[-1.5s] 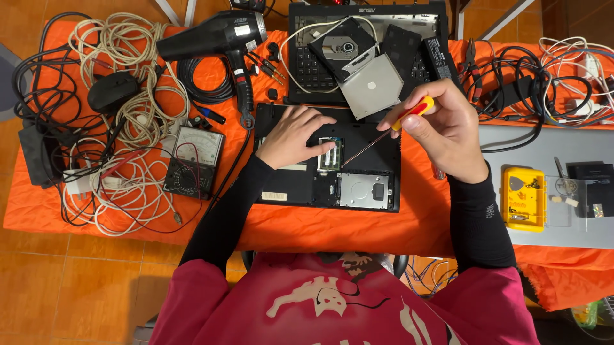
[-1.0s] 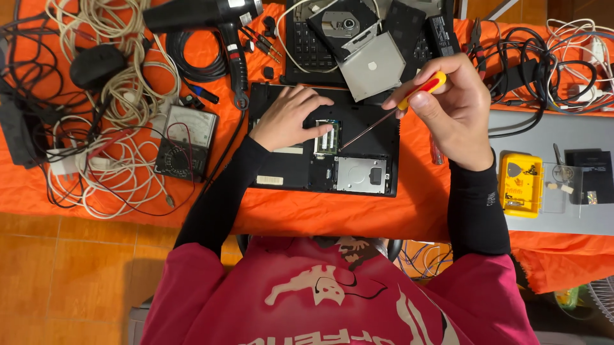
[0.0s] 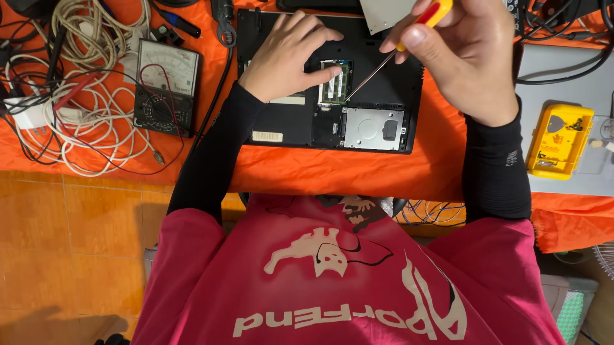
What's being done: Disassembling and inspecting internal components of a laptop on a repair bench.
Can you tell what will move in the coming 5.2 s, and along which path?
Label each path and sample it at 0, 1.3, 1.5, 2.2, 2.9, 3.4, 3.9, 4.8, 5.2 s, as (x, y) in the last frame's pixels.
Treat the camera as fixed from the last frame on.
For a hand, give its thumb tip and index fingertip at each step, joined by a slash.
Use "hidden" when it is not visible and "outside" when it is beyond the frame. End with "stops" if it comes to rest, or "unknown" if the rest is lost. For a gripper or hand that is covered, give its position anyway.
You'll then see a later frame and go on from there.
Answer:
yellow and red screwdriver: (403, 46) (445, 68) (450, 66) (470, 74) (481, 97) (474, 85) (467, 72) (491, 53) (467, 69)
left hand: (338, 71)/(335, 38) (337, 84)/(334, 49) (337, 81)/(335, 48) (331, 77)/(329, 46) (327, 71)/(332, 36) (326, 51)/(328, 34) (331, 44)/(334, 32) (346, 64)/(342, 40) (346, 85)/(344, 55)
right hand: (415, 34)/(420, 25) (476, 48)/(496, 29) (484, 49)/(505, 26) (500, 65)/(528, 47) (520, 84)/(505, 93) unknown

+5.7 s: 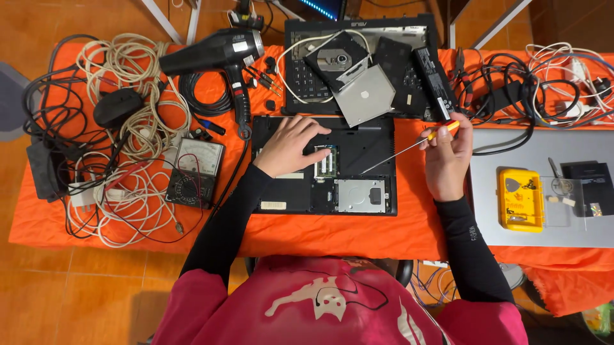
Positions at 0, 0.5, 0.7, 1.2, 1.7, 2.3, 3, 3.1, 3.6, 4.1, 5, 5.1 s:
yellow and red screwdriver: (422, 142) (420, 142) (420, 141) (423, 139) (421, 150) (414, 148) stops
right hand: (444, 130)/(451, 116) (441, 130)/(447, 115) (441, 129)/(448, 114) (443, 128)/(450, 112) (438, 137)/(448, 128) (430, 137)/(439, 128) stops

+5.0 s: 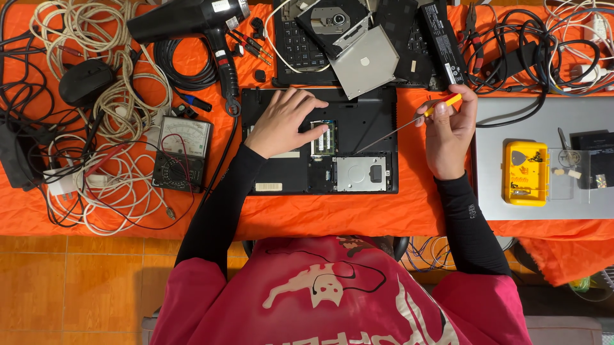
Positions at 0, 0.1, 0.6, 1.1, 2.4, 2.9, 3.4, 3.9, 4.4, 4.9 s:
yellow and red screwdriver: (421, 116) (422, 115) (421, 115) (421, 114) (424, 118) (444, 111) (430, 131) (394, 138) (389, 140) (366, 150)
right hand: (440, 105)/(449, 92) (440, 105)/(450, 92) (438, 103)/(450, 92) (439, 102)/(450, 91) (444, 107)/(457, 95) (468, 101)/(488, 87) (445, 125)/(478, 108) (405, 130)/(431, 114) (397, 132)/(420, 118) (366, 150)/(383, 131)

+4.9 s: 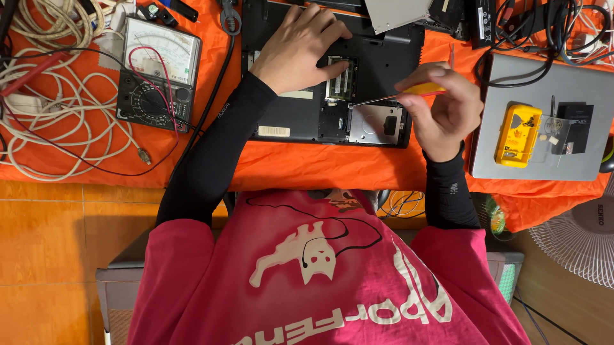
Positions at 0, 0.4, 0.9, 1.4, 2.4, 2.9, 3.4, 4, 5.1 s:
yellow and red screwdriver: (405, 94) (402, 82) (397, 89) (399, 92) (387, 96) (381, 105) (391, 101) (394, 90) (399, 110)
left hand: (344, 65)/(340, 36) (342, 63)/(341, 33) (339, 66)/(342, 31) (340, 68)/(341, 33) (332, 58)/(332, 21) (337, 59)/(337, 22) (327, 44)/(322, 21) (324, 40)/(322, 13) (365, 35)/(371, 8)
right hand: (402, 94)/(437, 71) (416, 80)/(421, 52) (396, 84)/(415, 63) (393, 86)/(412, 71) (385, 104)/(392, 97) (380, 115)/(389, 106) (394, 119)/(399, 109) (399, 107)/(403, 100) (397, 109)/(414, 103)

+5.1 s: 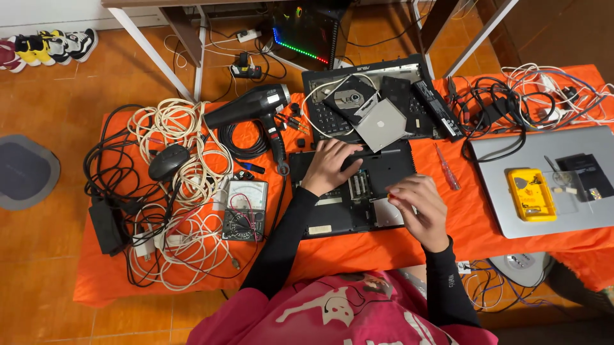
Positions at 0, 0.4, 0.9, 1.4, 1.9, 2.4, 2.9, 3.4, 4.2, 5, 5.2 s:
yellow and red screwdriver: (389, 196) (394, 191) (380, 183) (389, 182) (389, 179) (389, 183) (394, 176) stops
left hand: (361, 162)/(359, 148) (361, 160)/(361, 147) (357, 152)/(354, 137) (355, 154)/(353, 138) (354, 155)/(353, 140) (355, 153)/(356, 140) (354, 156)/(355, 141) (354, 158)/(353, 145) (359, 161)/(352, 150) (361, 166)/(351, 152) (358, 167)/(348, 154)
right hand: (389, 197)/(395, 190) (400, 191)/(401, 183) (382, 190)/(367, 180) (395, 187)/(376, 174) (397, 183)/(376, 172) (395, 185)/(378, 176) (399, 182)/(385, 173) (399, 180)/(385, 170) (403, 177)/(388, 165) (411, 180)/(394, 169) (407, 183)/(391, 174)

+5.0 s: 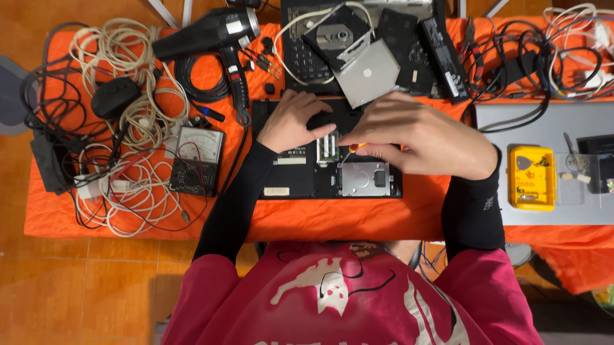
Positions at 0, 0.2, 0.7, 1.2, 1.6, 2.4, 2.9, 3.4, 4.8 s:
right hand: (365, 157)/(344, 143) (363, 160)/(342, 148) (365, 155)/(345, 145) (358, 161)/(340, 146) (352, 165)/(333, 151) (360, 157)/(333, 146) (355, 160)/(335, 149) (363, 154)/(335, 145) (354, 159)/(337, 140)

